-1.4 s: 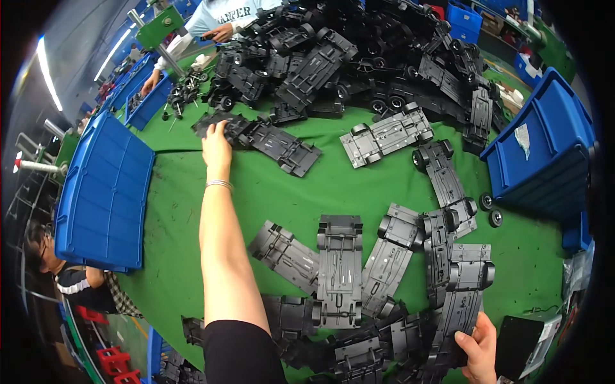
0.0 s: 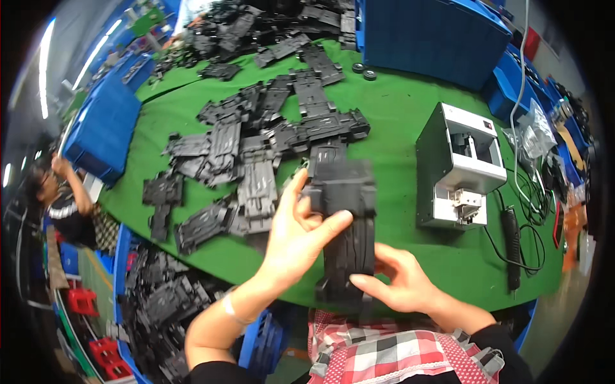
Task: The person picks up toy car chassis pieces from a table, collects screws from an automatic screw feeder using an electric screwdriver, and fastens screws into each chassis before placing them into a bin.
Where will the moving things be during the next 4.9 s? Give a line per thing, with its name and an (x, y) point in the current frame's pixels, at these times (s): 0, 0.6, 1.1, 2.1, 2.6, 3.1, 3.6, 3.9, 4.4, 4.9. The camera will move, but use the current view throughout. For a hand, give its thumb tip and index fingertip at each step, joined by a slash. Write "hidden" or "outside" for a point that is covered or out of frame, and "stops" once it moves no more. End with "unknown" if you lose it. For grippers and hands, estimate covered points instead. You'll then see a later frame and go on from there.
black electric screwdriver: (511, 248) (511, 248) (516, 226) (535, 245) (548, 241) (566, 239) (561, 213) (537, 188) (519, 233) (539, 235)
black toy car chassis: (346, 235) (357, 297) (377, 276) (323, 285) (322, 285) (379, 268) (409, 277) (409, 281) (409, 280) (411, 290)
left hand: (347, 217)/(302, 173) (361, 270)/(364, 255) (380, 248)/(384, 241) (337, 259)/(351, 213) (341, 249)/(341, 249) (380, 236)/(390, 228) (414, 250)/(415, 245) (416, 255)/(415, 248) (415, 253)/(414, 247) (418, 265)/(420, 258)
right hand: (356, 280)/(350, 255) (534, 260)/(534, 268) (512, 233)/(521, 221) (547, 224)/(543, 197) (548, 227)/(546, 202) (555, 220)/(559, 199) (541, 191)/(553, 172) (507, 177)/(518, 164) (490, 219)/(505, 198) (526, 214)/(538, 195)

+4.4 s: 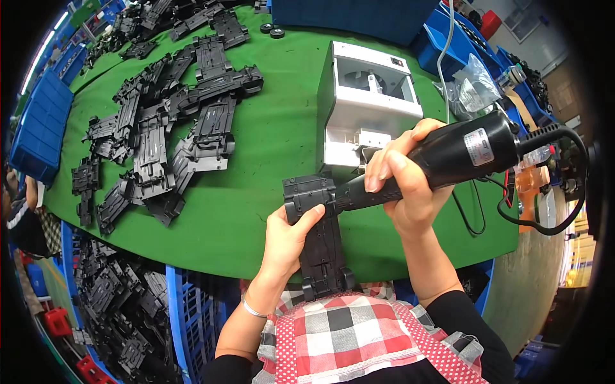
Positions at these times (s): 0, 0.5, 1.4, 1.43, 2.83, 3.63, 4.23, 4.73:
black electric screwdriver: (432, 163) (469, 166) (414, 188) (413, 191) (453, 192) (434, 204) (473, 167) (511, 240)
black toy car chassis: (319, 240) (324, 252) (324, 251) (324, 250) (284, 200) (270, 189) (318, 197) (478, 283)
left hand: (321, 209)/(321, 203) (326, 223)/(331, 216) (329, 219)/(336, 214) (329, 220)/(335, 215) (316, 229)/(324, 224) (309, 210)/(314, 207) (345, 248)/(347, 246) (244, 91)/(240, 58)
right hand: (393, 155)/(414, 128) (450, 148)/(468, 126) (355, 185)/(383, 161) (352, 189)/(381, 165) (439, 190)/(455, 151) (407, 199)/(426, 163) (455, 189)/(454, 149) (497, 257)/(509, 231)

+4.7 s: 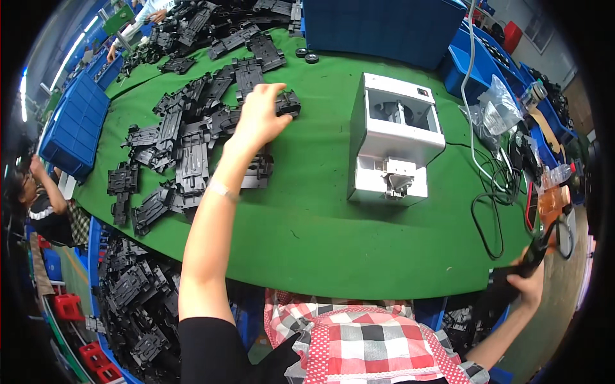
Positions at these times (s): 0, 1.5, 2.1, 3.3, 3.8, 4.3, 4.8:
black electric screwdriver: (527, 264) (461, 191) (482, 190) (459, 173) (427, 214) (474, 177) (449, 216)
black toy car chassis: (259, 111) (340, 263) (343, 267) (345, 268) (344, 272) (335, 272) (319, 223)
left hand: (286, 115)/(282, 84) (345, 225)/(348, 220) (354, 234)/(360, 229) (355, 233)/(362, 234) (356, 238)/(363, 236) (338, 315)/(352, 288) (343, 249)/(343, 233)
right hand: (512, 280)/(525, 255) (449, 179)/(459, 150) (475, 174)/(486, 153) (448, 161)/(456, 145) (372, 214)/(399, 194) (456, 154)/(474, 138) (428, 209)/(442, 181)

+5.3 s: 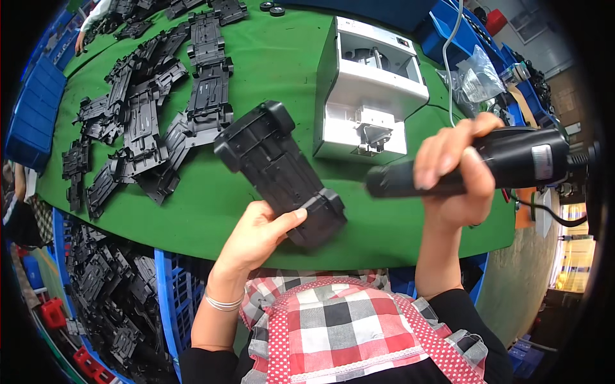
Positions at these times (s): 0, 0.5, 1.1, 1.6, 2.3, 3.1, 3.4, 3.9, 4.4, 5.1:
black electric screwdriver: (471, 165) (462, 146) (436, 190) (466, 163) (500, 168) (454, 134) (456, 153) (471, 158) (470, 124) (441, 168)
black toy car chassis: (280, 175) (287, 172) (295, 178) (422, 219) hidden hidden hidden hidden hidden hidden
black toy car chassis: (209, 99) (209, 99) (209, 99) (209, 99) (224, 140) (300, 231) (308, 235) (313, 239) (314, 233) (318, 248)
left hand: (305, 211)/(313, 209) (309, 197)/(316, 191) (319, 207)/(322, 207) (360, 219)/(353, 196) (229, 105)/(221, 82) (308, 194)/(314, 183) (316, 201)/(319, 187) (321, 203)/(326, 196) (322, 195)/(328, 189) (336, 208)/(342, 196)
right hand: (461, 154)/(480, 119) (440, 129)/(459, 103) (369, 198)/(401, 165) (444, 190)/(454, 151) (525, 155)/(519, 132) (418, 121)/(430, 93) (395, 148)/(425, 124) (461, 149)/(467, 117) (445, 105)/(455, 89) (359, 183)/(389, 144)

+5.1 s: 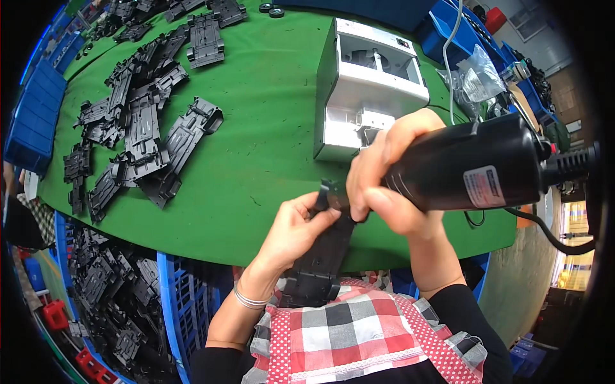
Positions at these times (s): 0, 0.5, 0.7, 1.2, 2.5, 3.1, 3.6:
black electric screwdriver: (442, 173) (473, 121) (460, 165) (434, 196) (426, 195) (478, 205) (505, 214)
black toy car chassis: (320, 250) (306, 228) (277, 190) (287, 187) (291, 178) hidden hidden
left hand: (338, 211)/(344, 198) (311, 268)/(320, 237) (301, 209)/(299, 180) (307, 203)/(312, 201) (318, 197)/(325, 199) (265, 149)/(243, 108) (172, 72)/(191, 61)
right hand: (361, 187)/(391, 149) (447, 98)/(461, 81) (454, 148)/(467, 122) (378, 204)/(409, 171) (369, 205)/(400, 172) (465, 228)/(473, 186) (504, 203)/(505, 191)

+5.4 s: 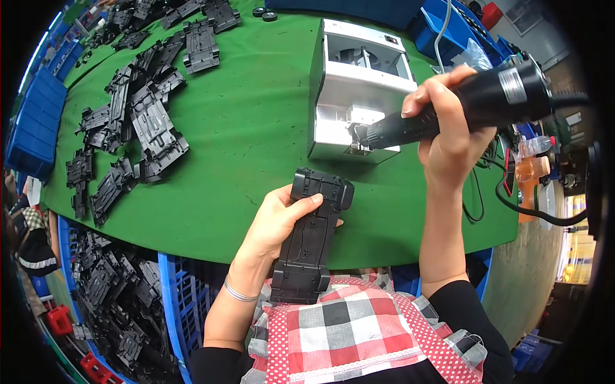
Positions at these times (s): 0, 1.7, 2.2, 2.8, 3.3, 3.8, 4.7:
black electric screwdriver: (456, 110) (425, 168) (468, 150) (431, 157) (421, 178) (420, 151) (494, 151)
black toy car chassis: (310, 237) (269, 190) (268, 189) (270, 177) (277, 183) (379, 220) hidden
black toy car chassis: (157, 127) (157, 127) (157, 127) (157, 127) (157, 127) (157, 127) (199, 185)
left hand: (322, 197)/(328, 194) (298, 216)/(298, 198) (295, 213)/(298, 202) (298, 196)/(302, 188) (310, 204)/(313, 197) (365, 261)/(354, 208) (181, 138)/(199, 128)
right hand: (440, 83)/(449, 77) (399, 164)/(412, 126) (474, 134)/(481, 102) (422, 144)/(431, 116) (354, 192)/(380, 157) (401, 176)/(407, 142) (519, 134)/(511, 108)

